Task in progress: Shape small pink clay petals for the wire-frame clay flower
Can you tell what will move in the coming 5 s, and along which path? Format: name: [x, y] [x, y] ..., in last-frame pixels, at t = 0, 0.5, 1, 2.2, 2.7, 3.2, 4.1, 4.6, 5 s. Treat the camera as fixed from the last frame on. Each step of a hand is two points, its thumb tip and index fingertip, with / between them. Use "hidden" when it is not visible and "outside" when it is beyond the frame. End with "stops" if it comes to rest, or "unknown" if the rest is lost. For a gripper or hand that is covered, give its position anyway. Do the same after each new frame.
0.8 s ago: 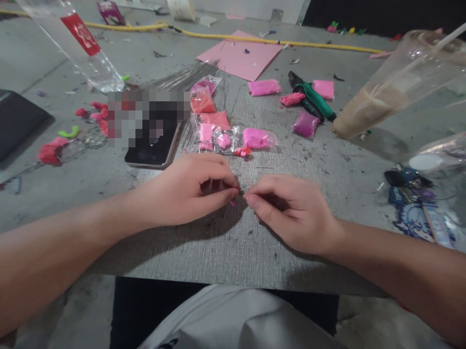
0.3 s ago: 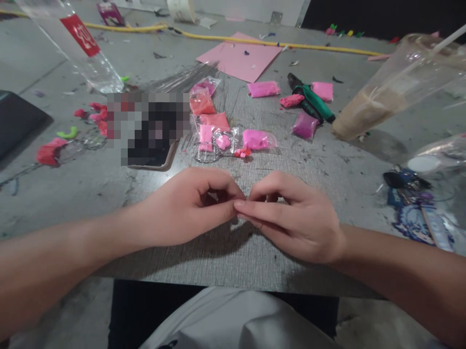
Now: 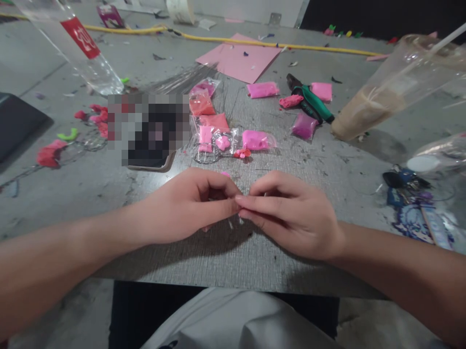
small pink clay ball: hidden hidden hidden hidden hidden hidden hidden [241, 203] [250, 211]
small pink clay petal: hidden hidden hidden hidden hidden [242, 209] [261, 194] [273, 186] [268, 216]
left hand: [244, 204]/[241, 215] [244, 204]/[237, 215] [241, 206]/[239, 215] [248, 209]/[242, 220] [247, 206]/[241, 219] [242, 209]/[239, 220] [226, 207]/[235, 207] [236, 202]/[241, 205] [250, 215]/[253, 217]
right hand: [247, 213]/[235, 205] [256, 205]/[241, 202] [264, 196]/[259, 198] [248, 213]/[237, 211] [252, 212]/[236, 212] [244, 212]/[242, 211] [249, 190]/[254, 193] [270, 182]/[264, 206] [267, 219]/[265, 236]

